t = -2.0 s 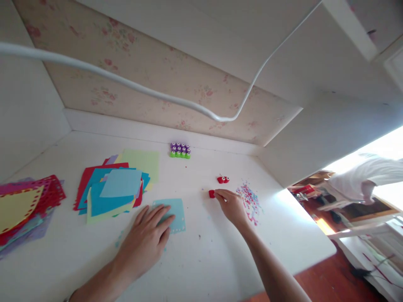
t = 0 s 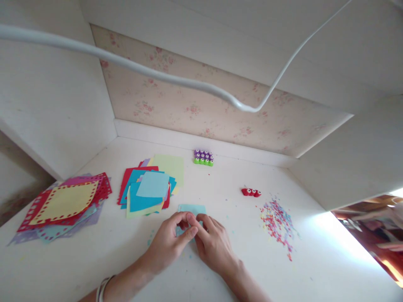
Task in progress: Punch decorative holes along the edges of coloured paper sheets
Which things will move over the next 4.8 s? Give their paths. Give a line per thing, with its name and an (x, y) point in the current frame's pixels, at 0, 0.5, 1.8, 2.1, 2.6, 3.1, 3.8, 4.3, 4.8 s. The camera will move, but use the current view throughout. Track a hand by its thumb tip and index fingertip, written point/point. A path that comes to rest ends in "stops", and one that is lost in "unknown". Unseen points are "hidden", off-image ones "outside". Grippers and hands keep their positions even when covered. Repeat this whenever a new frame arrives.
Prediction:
light blue paper sheet with punched edges: (192, 211) (193, 213) (195, 217) stops
left hand: (197, 227)/(196, 223) (193, 222)/(188, 230) (194, 224)/(183, 236) (195, 221)/(182, 234) (196, 220)/(194, 229) (195, 220)/(195, 227) (192, 224)/(194, 227) (193, 224)/(192, 227) (193, 224)/(195, 224)
right hand: (199, 233)/(187, 216) (199, 237)/(186, 226) (194, 243)/(185, 238) (193, 243)/(186, 239) (193, 241)/(187, 237) stops

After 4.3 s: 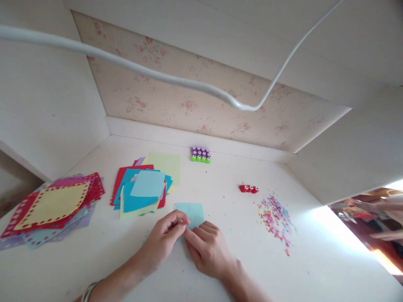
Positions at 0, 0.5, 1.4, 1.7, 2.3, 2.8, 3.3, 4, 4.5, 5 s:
light blue paper sheet with punched edges: (192, 216) (193, 216) (192, 222) (192, 222) (190, 222) (194, 221) (194, 221) (193, 221) (193, 221) (195, 227)
small green craft punch: (208, 160) (208, 160) (208, 160) (208, 160) (211, 191) (214, 227) (214, 221) (213, 221) (213, 221) (208, 228)
left hand: (188, 223)/(187, 227) (188, 224)/(190, 224) (183, 225)/(190, 223) (181, 223)/(188, 221) (182, 225)/(184, 207) (185, 226)/(189, 205) (188, 221)/(185, 205) (188, 221)/(186, 206) (188, 222)/(185, 206) (189, 229)/(191, 213)
right hand: (190, 241)/(181, 233) (190, 242)/(182, 236) (210, 176)/(207, 170) (209, 168)/(206, 158) (214, 190)/(211, 187) (215, 215)/(210, 216) (216, 226)/(215, 219) (215, 226)/(213, 220) (215, 226)/(213, 220) (209, 232)/(206, 225)

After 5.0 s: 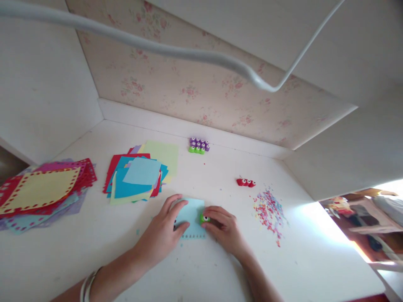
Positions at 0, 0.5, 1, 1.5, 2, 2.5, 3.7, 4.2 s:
left hand: (185, 220)/(188, 204) (186, 227)/(189, 215) (187, 228)/(190, 215) (187, 228)/(190, 215) (186, 228)/(189, 215) (190, 228)/(192, 218) (190, 234)/(194, 217) (191, 239)/(192, 221)
right hand: (205, 223)/(203, 216) (209, 189)/(205, 192) (199, 193)/(200, 200) (200, 194)/(200, 201) (200, 197)/(201, 203) (199, 194)/(200, 200) (220, 194)/(231, 220) (209, 197)/(222, 220)

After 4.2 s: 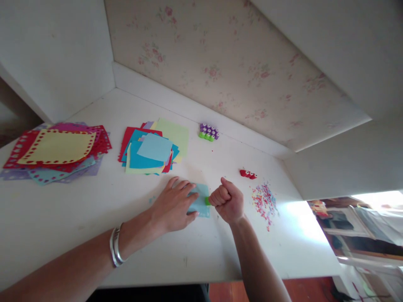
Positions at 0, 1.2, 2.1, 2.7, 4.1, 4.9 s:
light blue paper sheet with punched edges: (199, 200) (199, 201) (199, 202) (201, 201) (206, 195) (207, 201)
small green craft punch: (208, 201) hidden (210, 202) (220, 200) (230, 200) (230, 200)
left hand: (199, 213)/(200, 198) (199, 213)/(199, 199) (198, 215)/(200, 199) (199, 214)/(200, 199) (208, 205)/(204, 182) (202, 213)/(209, 187)
right hand: (222, 179)/(230, 200) (211, 182)/(219, 201) (234, 182)/(237, 203) (225, 203)/(221, 200) (223, 211)/(220, 202) (218, 207)/(216, 208)

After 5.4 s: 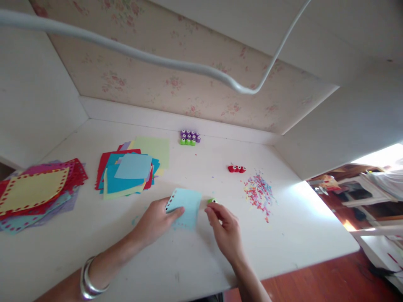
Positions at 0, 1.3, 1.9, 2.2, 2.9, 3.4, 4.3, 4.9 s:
small green craft punch: (212, 201) (201, 208) (199, 209) (196, 212) (192, 212) (192, 214) hidden hidden
left hand: (186, 207)/(185, 207) (183, 206)/(183, 203) (183, 207)/(184, 203) (185, 210)/(183, 196) (183, 226)/(185, 208) stops
right hand: (208, 210)/(205, 208) (205, 211)/(206, 207) (204, 213)/(203, 209) (200, 215)/(198, 210) (199, 209)/(194, 210) (198, 211)/(194, 211) (186, 190)/(199, 206) (183, 198)/(195, 216)

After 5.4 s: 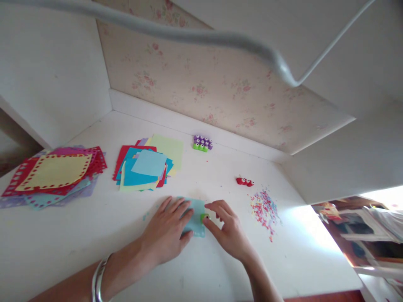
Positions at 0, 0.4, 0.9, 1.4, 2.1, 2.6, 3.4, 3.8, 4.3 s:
light blue paper sheet with punched edges: (195, 218) (195, 216) (195, 216) (195, 216) (191, 215) (188, 204) stops
small green craft punch: (205, 218) (222, 218) (242, 198) (259, 177) (254, 177) stops
small green craft punch: (205, 148) (205, 148) (205, 148) (205, 148) (205, 148) (205, 156) (209, 200) stops
left hand: (193, 231)/(195, 214) (192, 230)/(194, 213) (190, 220)/(192, 203) (188, 216)/(191, 201) (183, 214)/(189, 195) (186, 196)/(184, 186) stops
right hand: (208, 217)/(206, 213) (227, 222)/(220, 216) (245, 201)/(242, 197) (260, 178)/(258, 175) (217, 160)/(213, 150) (208, 158)/(206, 155) (211, 206)/(211, 197) stops

